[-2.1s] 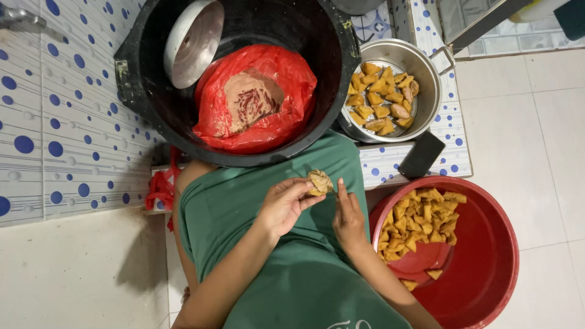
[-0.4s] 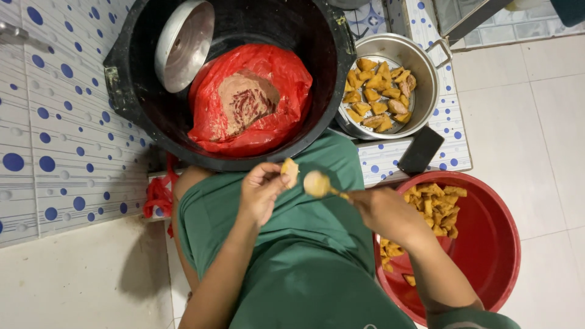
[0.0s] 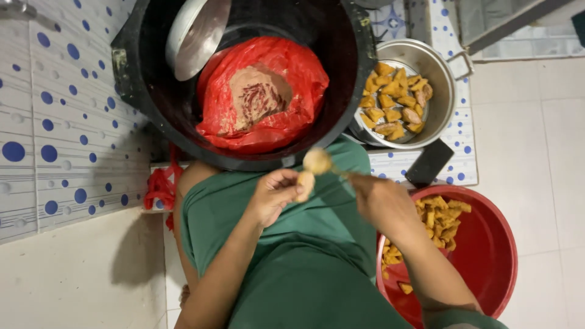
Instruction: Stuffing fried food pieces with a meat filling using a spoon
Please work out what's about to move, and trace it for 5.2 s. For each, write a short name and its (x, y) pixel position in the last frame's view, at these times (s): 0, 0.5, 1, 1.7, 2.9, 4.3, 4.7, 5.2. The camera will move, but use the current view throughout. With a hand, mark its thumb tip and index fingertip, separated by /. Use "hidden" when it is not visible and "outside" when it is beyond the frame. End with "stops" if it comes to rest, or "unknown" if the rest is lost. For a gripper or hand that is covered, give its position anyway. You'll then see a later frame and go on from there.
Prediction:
gold metal spoon: (335, 170) (276, 96) (258, 91) (263, 95) (329, 195) (361, 190) (428, 112) (445, 118)
fried tofu piece: (304, 186) (286, 185) (285, 187) (282, 185) (292, 185) (331, 214) (413, 129) (401, 114)
left hand: (303, 189)/(300, 177) (279, 184)/(281, 171) (275, 187)/(277, 172) (273, 183)/(274, 170) (282, 186)/(283, 184) (335, 211)/(332, 209) (324, 176)/(329, 177) (315, 176)/(318, 171)
right hand: (357, 190)/(348, 187) (281, 108)/(285, 107) (266, 106)/(268, 108) (269, 106)/(269, 108) (357, 213)/(341, 198) (357, 227)/(350, 209) (417, 139)/(421, 137) (425, 132)/(431, 123)

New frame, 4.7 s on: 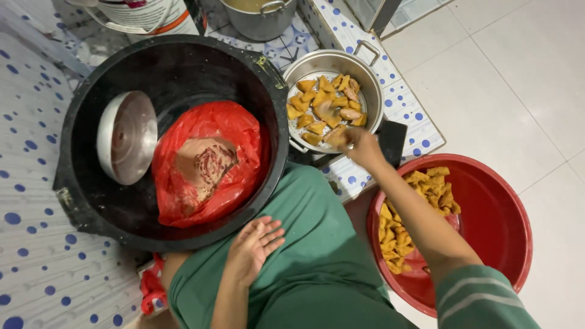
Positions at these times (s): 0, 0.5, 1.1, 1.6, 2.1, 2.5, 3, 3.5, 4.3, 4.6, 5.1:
gold metal spoon: (336, 120) (362, 112) (422, 198) (424, 201) (438, 215) (362, 255) (349, 245) (298, 233) (218, 179) (209, 153) (206, 155)
fried tofu piece: (336, 136) (331, 120) stops
fried tofu piece: hidden hidden hidden hidden (392, 216) (325, 264) (324, 276) (287, 266) (228, 227) (215, 228) (211, 227)
left hand: (262, 224)/(270, 221) (256, 226)/(260, 219) (263, 234)/(270, 228) (267, 239)/(274, 233) (332, 254)/(331, 240) (328, 278)/(318, 254) (332, 292)/(321, 269) (284, 276)/(277, 257) (224, 229)/(224, 228) (212, 231)/(214, 227) (210, 231)/(208, 229)
right hand: (340, 146)/(343, 143) (352, 132)/(353, 122) (399, 203)/(406, 201) (401, 202)/(402, 203) (397, 231)/(404, 227) (335, 284)/(336, 275) (325, 283)/(330, 266) (292, 262)/(291, 255) (231, 190)/(232, 192) (198, 134)/(197, 131) (216, 159)/(210, 154)

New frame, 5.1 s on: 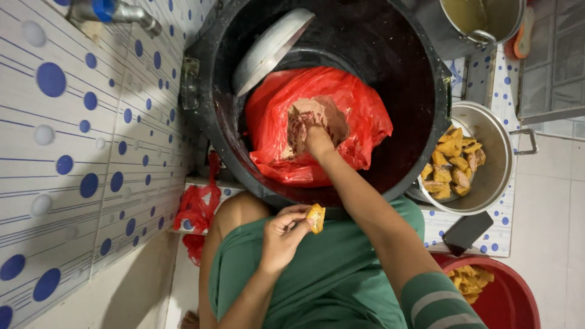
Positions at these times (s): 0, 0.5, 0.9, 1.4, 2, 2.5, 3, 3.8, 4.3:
gold metal spoon: (304, 125) (334, 139) (358, 224) (359, 247) (386, 251) (372, 276) (387, 280) (404, 279) (408, 252)
fried tofu piece: (315, 218) (305, 214) (318, 215) (338, 237) (323, 221) (330, 232) (327, 233) (352, 273) (386, 270)
left hand: (311, 221)/(311, 218) (302, 218)/(300, 213) (317, 223)/(316, 218) (331, 245)/(332, 244) (314, 235)/(317, 225) (331, 252)/(327, 248) (322, 246)/(317, 242) (354, 278)/(360, 270) (365, 258)/(373, 260)
right hand: (313, 137)/(308, 127) (340, 150)/(342, 146) (376, 245)/(367, 233) (381, 271)/(369, 256) (412, 277)/(404, 262) (391, 300)/(378, 288) (410, 308)/(392, 290) (389, 319)/(394, 277) (400, 286)/(403, 275)

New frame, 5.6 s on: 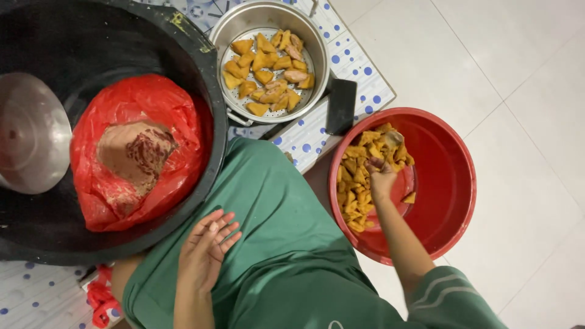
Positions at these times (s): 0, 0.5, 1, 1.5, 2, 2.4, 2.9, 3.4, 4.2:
gold metal spoon: (388, 151) (384, 148) (332, 167) (285, 197) (279, 197) (252, 192) (170, 160) (157, 139) (145, 138)
fried tofu piece: hidden hidden (311, 216) (269, 228) (269, 234) (248, 228) (189, 215) (158, 216) (155, 218)
left hand: (215, 226)/(221, 212) (220, 232)/(226, 218) (282, 228)/(278, 208) (280, 242)/(262, 217) (262, 236)/(261, 219) (242, 227)/(240, 220) (189, 220)/(182, 217) (158, 221)/(152, 223) (155, 222)/(149, 223)
right hand: (367, 161)/(372, 158) (364, 154)/(371, 152) (314, 209)/(314, 183) (272, 239)/(275, 221) (272, 231)/(273, 220) (253, 227)/(252, 215) (185, 177)/(183, 171) (165, 154)/(173, 146) (159, 150)/(164, 152)

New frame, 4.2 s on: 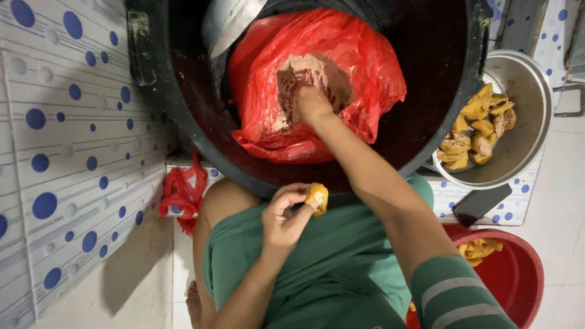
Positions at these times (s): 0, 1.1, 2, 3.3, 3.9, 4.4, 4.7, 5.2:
gold metal spoon: (307, 82) (374, 250) (418, 297) (401, 302) (429, 300) (416, 308) (447, 305) (443, 250)
fried tofu piece: (317, 198) (343, 215) (331, 212) (354, 237) (343, 229) (349, 244) (347, 251) (388, 245)
left hand: (314, 202)/(307, 198) (341, 244)/(342, 238) (330, 251)/(328, 246) (355, 272)/(353, 273) (344, 269)/(341, 265) (354, 277)/(357, 266) (357, 267)/(363, 262) (378, 249)/(395, 258)
right hand: (308, 103)/(309, 107) (398, 275)/(386, 260) (434, 325)/(424, 303) (413, 321)/(415, 318) (442, 328)/(435, 307) (437, 327)/(426, 319) outside/(424, 308) (429, 279)/(433, 263)

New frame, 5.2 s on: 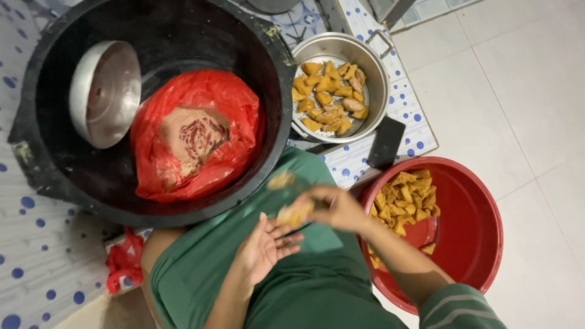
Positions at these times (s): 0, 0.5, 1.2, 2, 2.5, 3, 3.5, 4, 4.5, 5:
gold metal spoon: (300, 189) (384, 73) (435, 193) (445, 180) (339, 194) (316, 200) (289, 199) (284, 198) (271, 196) (235, 156)
fried tofu piece: (294, 214) (367, 94) stops
fried tofu piece: hidden hidden hidden (421, 190) (313, 223) (297, 235) (284, 229) (276, 228) (264, 222) (234, 206)
left hand: (262, 216)/(290, 219) (265, 212)/(276, 210) (275, 218)/(286, 214) (300, 220)/(304, 214) (319, 236)/(308, 212) (296, 238)/(294, 219) (296, 245)/(279, 215) (274, 232)/(268, 219) (257, 221)/(253, 211) (228, 209)/(225, 207)
right hand: (304, 218)/(296, 202) (369, 98)/(377, 93) (410, 196)/(415, 196) (416, 185)/(422, 193) (315, 233)/(324, 213) (302, 234)/(306, 225) (294, 232)/(291, 223) (287, 230)/(284, 222) (276, 223)/(271, 218) (245, 171)/(240, 167)

